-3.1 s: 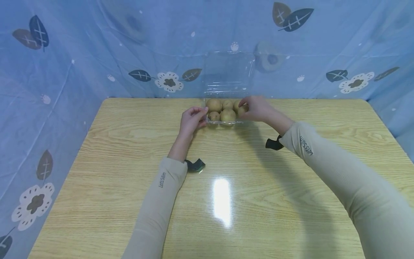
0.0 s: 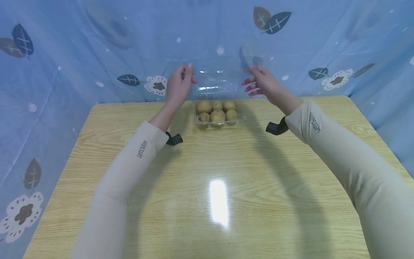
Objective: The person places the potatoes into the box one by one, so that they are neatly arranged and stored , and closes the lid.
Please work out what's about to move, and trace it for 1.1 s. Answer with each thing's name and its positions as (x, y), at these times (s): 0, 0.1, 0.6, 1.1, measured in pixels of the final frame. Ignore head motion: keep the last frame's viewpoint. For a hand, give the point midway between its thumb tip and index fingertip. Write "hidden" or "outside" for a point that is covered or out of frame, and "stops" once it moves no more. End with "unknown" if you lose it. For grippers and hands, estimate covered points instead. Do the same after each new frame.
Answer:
clear plastic box's hinged lid: (220, 78) (220, 84) (218, 107) (218, 110)
left hand: (194, 66) (194, 76) (196, 114) (197, 122)
right hand: (249, 67) (250, 75) (248, 112) (247, 118)

